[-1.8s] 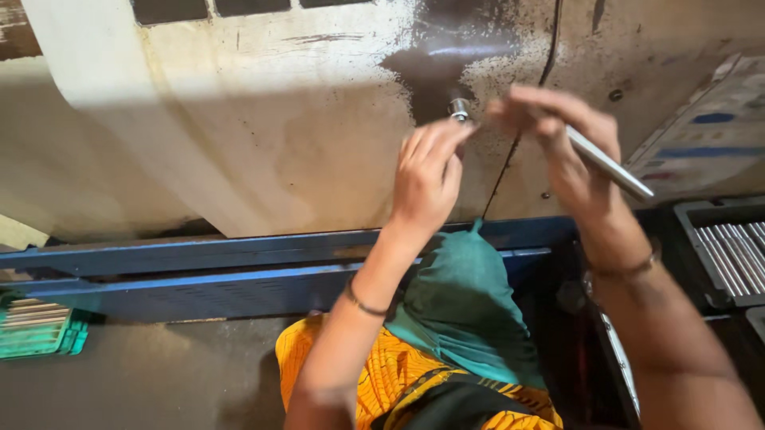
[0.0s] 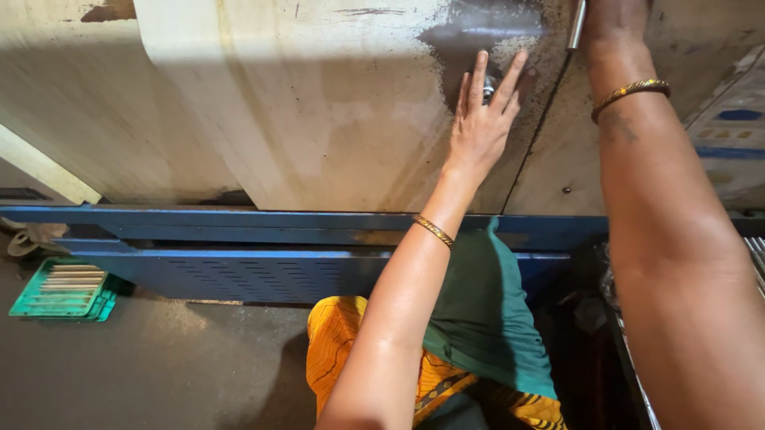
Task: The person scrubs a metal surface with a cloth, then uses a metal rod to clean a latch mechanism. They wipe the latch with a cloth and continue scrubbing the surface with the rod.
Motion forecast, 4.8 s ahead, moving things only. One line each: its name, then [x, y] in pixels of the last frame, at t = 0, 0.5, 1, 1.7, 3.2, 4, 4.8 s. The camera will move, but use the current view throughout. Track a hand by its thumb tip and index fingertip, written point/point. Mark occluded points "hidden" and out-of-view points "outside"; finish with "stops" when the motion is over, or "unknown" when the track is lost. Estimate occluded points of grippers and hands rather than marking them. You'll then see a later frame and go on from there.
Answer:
left hand: [513, 103]/[520, 87] [506, 104]/[529, 75] [507, 102]/[530, 74] [511, 102]/[522, 89] stops

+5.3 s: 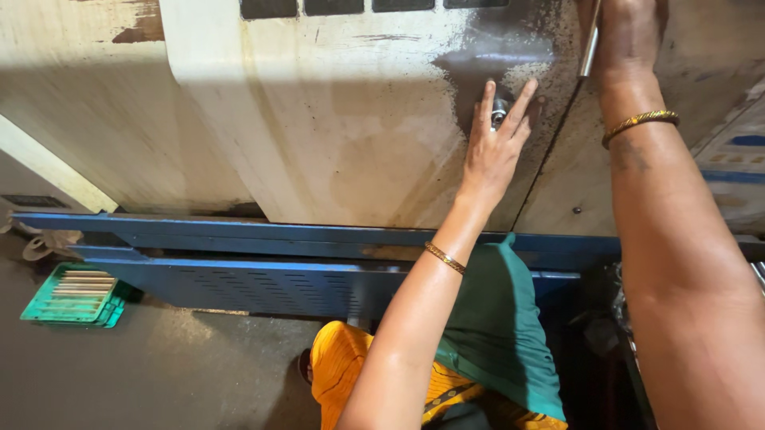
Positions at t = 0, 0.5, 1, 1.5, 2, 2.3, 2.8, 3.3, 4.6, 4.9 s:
shiny steel rod: [594, 26] [599, 24] [604, 23] [611, 11] stops
left hand: [521, 130]/[530, 116] [519, 135]/[531, 118] [512, 140]/[540, 104] [508, 140]/[542, 98] [527, 132]/[543, 119] [533, 127]/[546, 123] stops
right hand: outside outside [599, 3]/outside outside outside outside outside outside stops

